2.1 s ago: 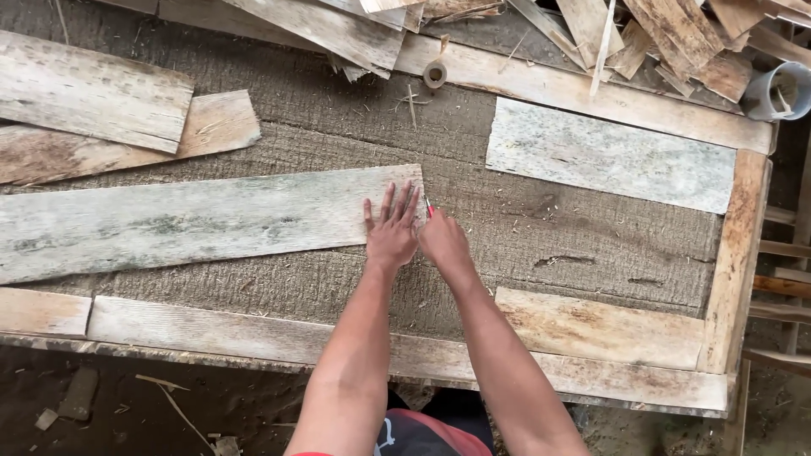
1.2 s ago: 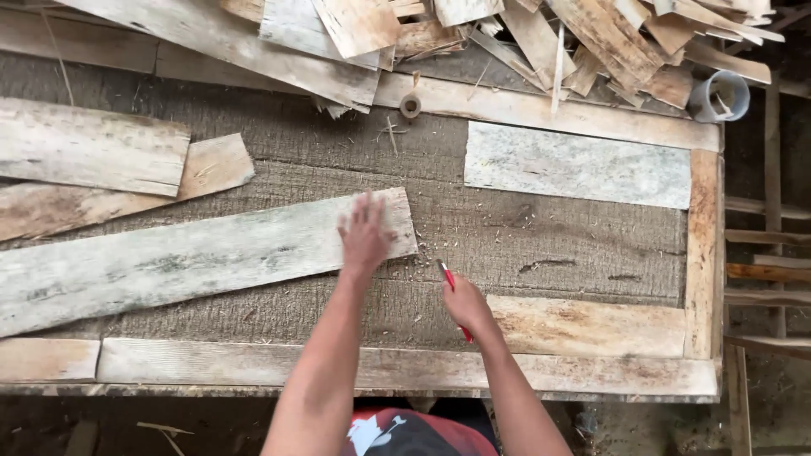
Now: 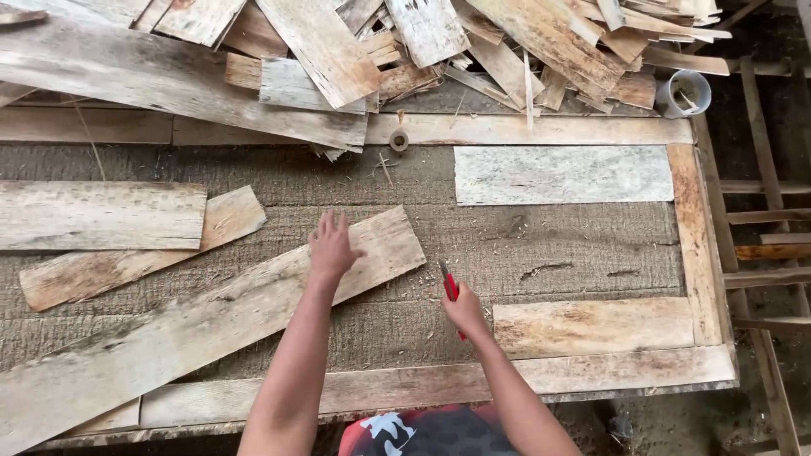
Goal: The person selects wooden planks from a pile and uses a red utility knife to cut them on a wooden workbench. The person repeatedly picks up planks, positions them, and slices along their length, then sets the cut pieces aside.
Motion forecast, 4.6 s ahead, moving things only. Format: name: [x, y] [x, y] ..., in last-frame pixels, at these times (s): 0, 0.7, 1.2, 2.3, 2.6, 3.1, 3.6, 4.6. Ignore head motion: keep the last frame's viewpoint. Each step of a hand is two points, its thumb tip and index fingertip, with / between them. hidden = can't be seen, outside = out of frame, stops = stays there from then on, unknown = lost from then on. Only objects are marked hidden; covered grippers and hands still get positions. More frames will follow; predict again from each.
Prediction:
red utility knife: [451, 288] [482, 273] [599, 277] [690, 274] [692, 276] [698, 278] [693, 279] [505, 266]
long wide pale plank: [203, 327] [231, 338] [352, 281] [451, 275] [454, 280] [456, 280] [454, 279] [462, 278]
left hand: [366, 257]/[346, 218] [395, 261]/[388, 247] [538, 243]/[534, 235] [542, 309]/[537, 246] [550, 313]/[543, 250] [557, 313]/[550, 249] [559, 313]/[551, 251] [405, 302]/[398, 282]
right hand: [441, 304]/[445, 298] [463, 274]/[469, 281] [584, 278]/[586, 283] [669, 285]/[673, 281] [672, 284]/[676, 281] [676, 288]/[680, 284] [671, 291]/[677, 286] [505, 274]/[497, 267]

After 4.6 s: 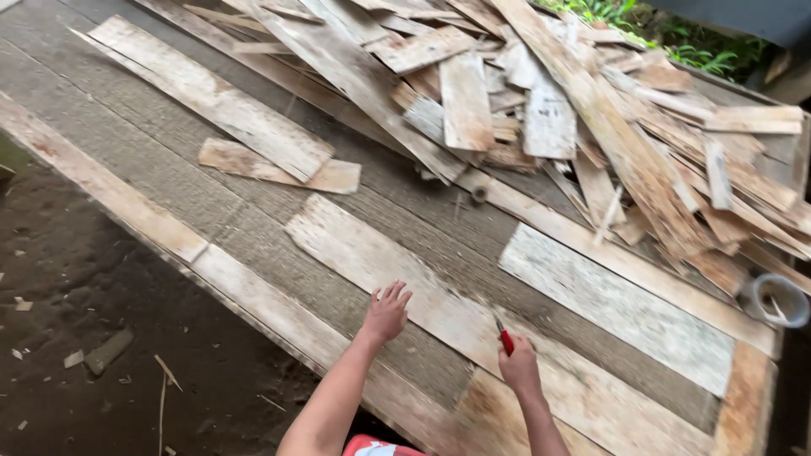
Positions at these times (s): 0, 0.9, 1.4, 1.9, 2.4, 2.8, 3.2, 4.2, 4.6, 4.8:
red utility knife: [506, 339] [424, 270] [424, 267] [457, 269] [526, 348] [518, 339] [485, 187] [429, 266] stops
wide plank with split edge: [209, 99] [200, 48] [212, 44] stops
short brown-stained plank: [276, 170] [276, 170] [288, 187] [381, 214] [427, 267] [446, 240] [447, 79] [419, 77] stops
left hand: [405, 312]/[411, 292] [326, 153]/[318, 149] [331, 195]/[340, 155] [405, 251]/[434, 207] [443, 302]/[477, 266] [452, 268]/[483, 250] [376, 223]/[400, 212] [343, 255]/[365, 212] stops
right hand: [501, 345]/[499, 337] [412, 270]/[426, 264] [412, 267]/[426, 261] [445, 257]/[447, 263] [512, 334]/[521, 336] [512, 324]/[520, 328] [484, 172]/[492, 167] [405, 287]/[444, 253] stops

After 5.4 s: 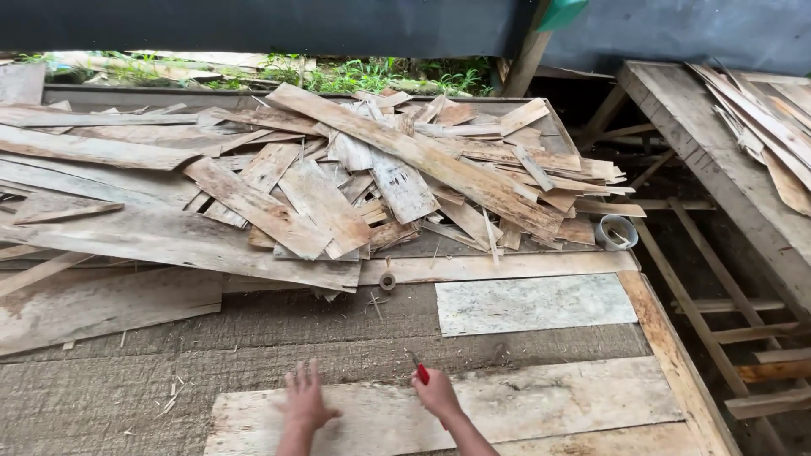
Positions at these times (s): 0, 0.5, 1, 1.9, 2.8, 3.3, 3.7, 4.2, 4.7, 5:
red utility knife: [421, 371] [532, 299] [549, 216] [545, 353] [493, 274] [338, 298] [304, 273] [286, 241] [295, 231] [280, 215]
long orange-brown plank: [412, 152] [412, 152] [423, 152] [420, 246] [389, 178] [413, 182] stops
long grey weathered plank: [158, 237] [158, 237] [158, 237] [158, 237] [158, 237] [158, 237] [181, 242] [217, 220] [210, 217] [193, 202]
left hand: [344, 415]/[313, 357] [450, 349]/[431, 307] [456, 353]/[427, 308] [442, 272]/[433, 276] [353, 370]/[344, 361] [284, 415]/[272, 371] [246, 403]/[220, 349] [243, 398]/[223, 350] [249, 405]/[221, 352] [248, 405]/[221, 351]
right hand: [413, 378]/[410, 385] [521, 301]/[528, 313] [530, 228]/[556, 203] [529, 365]/[536, 363] [475, 286]/[479, 285] [333, 307]/[337, 292] [312, 278]/[305, 267] [279, 248]/[284, 260] [282, 248]/[301, 250] [269, 229]/[281, 237]

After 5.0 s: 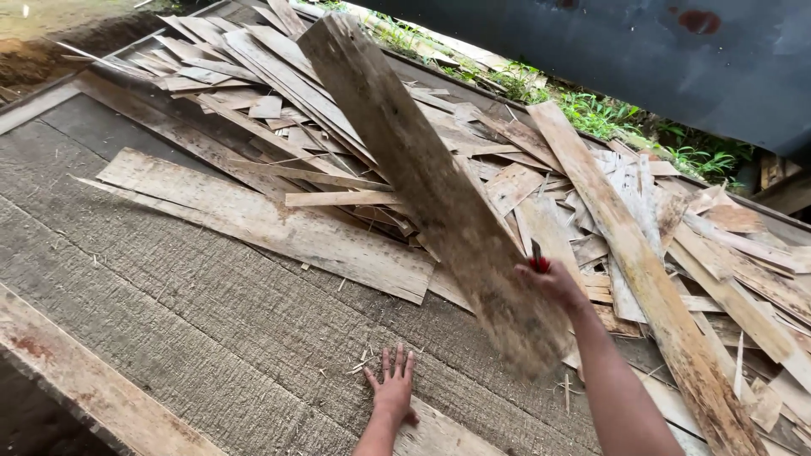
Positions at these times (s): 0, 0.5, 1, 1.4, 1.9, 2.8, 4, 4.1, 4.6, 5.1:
red utility knife: [539, 262] [561, 307] [543, 426] outside outside outside outside outside outside outside
long wide pale plank: [450, 437] [450, 437] [450, 437] [450, 437] [450, 437] outside outside stops
long grey weathered plank: [431, 190] [456, 208] [413, 195] stops
left hand: [423, 425]/[412, 352] [426, 424]/[412, 351] [424, 425]/[414, 355] [407, 422]/[421, 393] outside outside outside outside outside outside
right hand: [520, 269]/[527, 284] [549, 312]/[546, 310] [527, 431]/[524, 430] outside outside outside outside outside outside outside

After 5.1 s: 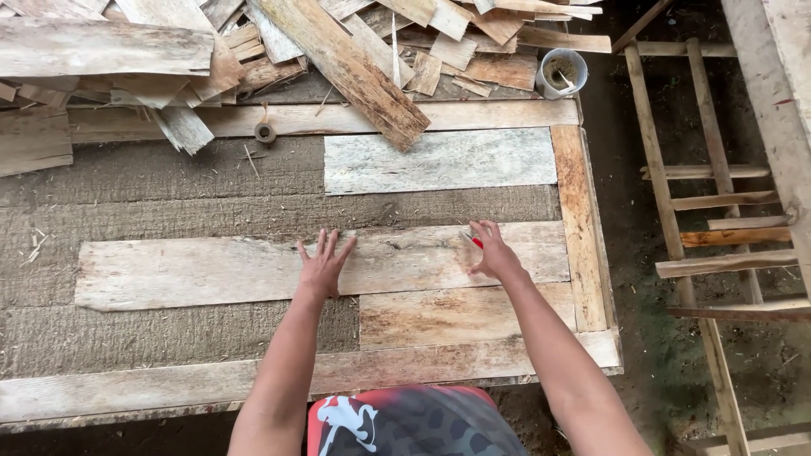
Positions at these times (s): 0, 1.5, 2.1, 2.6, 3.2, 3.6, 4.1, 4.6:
red utility knife: [476, 242] [200, 83] [175, 78] [165, 137] [122, 4] [29, 13] outside outside
long wide pale plank: [327, 266] [204, 263] stops
long grey weathered plank: [101, 47] [24, 58] [18, 52] outside outside outside stops
left hand: [332, 299]/[353, 241] [151, 247]/[111, 198] [135, 243]/[102, 196] [137, 219]/[104, 194] [89, 194]/[57, 159] [84, 178]/[40, 142] [80, 179]/[42, 143] [78, 180]/[39, 144]
right hand: [469, 279]/[469, 225] [205, 96]/[191, 63] [166, 74]/[173, 76] [162, 137]/[154, 133] [120, 10]/outside [15, 24]/[31, 37] outside outside

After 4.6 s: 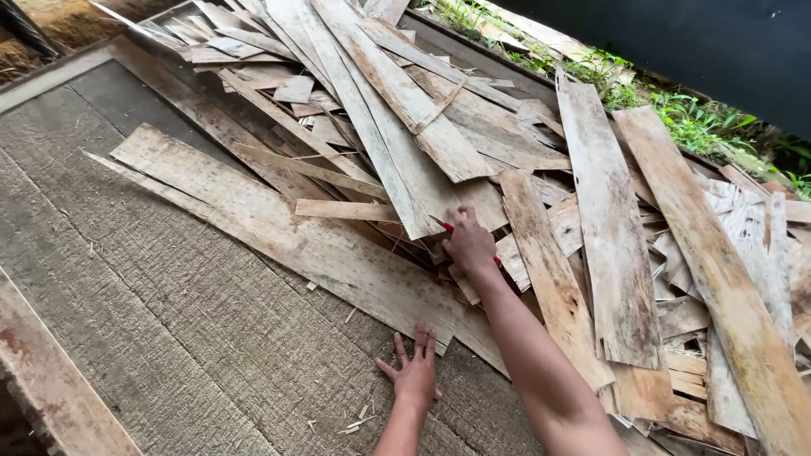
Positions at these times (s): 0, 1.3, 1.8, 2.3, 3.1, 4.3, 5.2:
red utility knife: [449, 228] outside outside outside outside outside outside
greenish-grey grained plank: [367, 133] [431, 309] [452, 400] [456, 389] [451, 395] [430, 374] [444, 395]
narrow tan wood strip: hidden [470, 313] [499, 404] [505, 399] [494, 401] [503, 434] outside
left hand: [442, 396]/[433, 330] [463, 410]/[425, 388] outside outside/[446, 450] outside outside outside
right hand: [440, 242]/[446, 213] outside outside outside outside outside outside

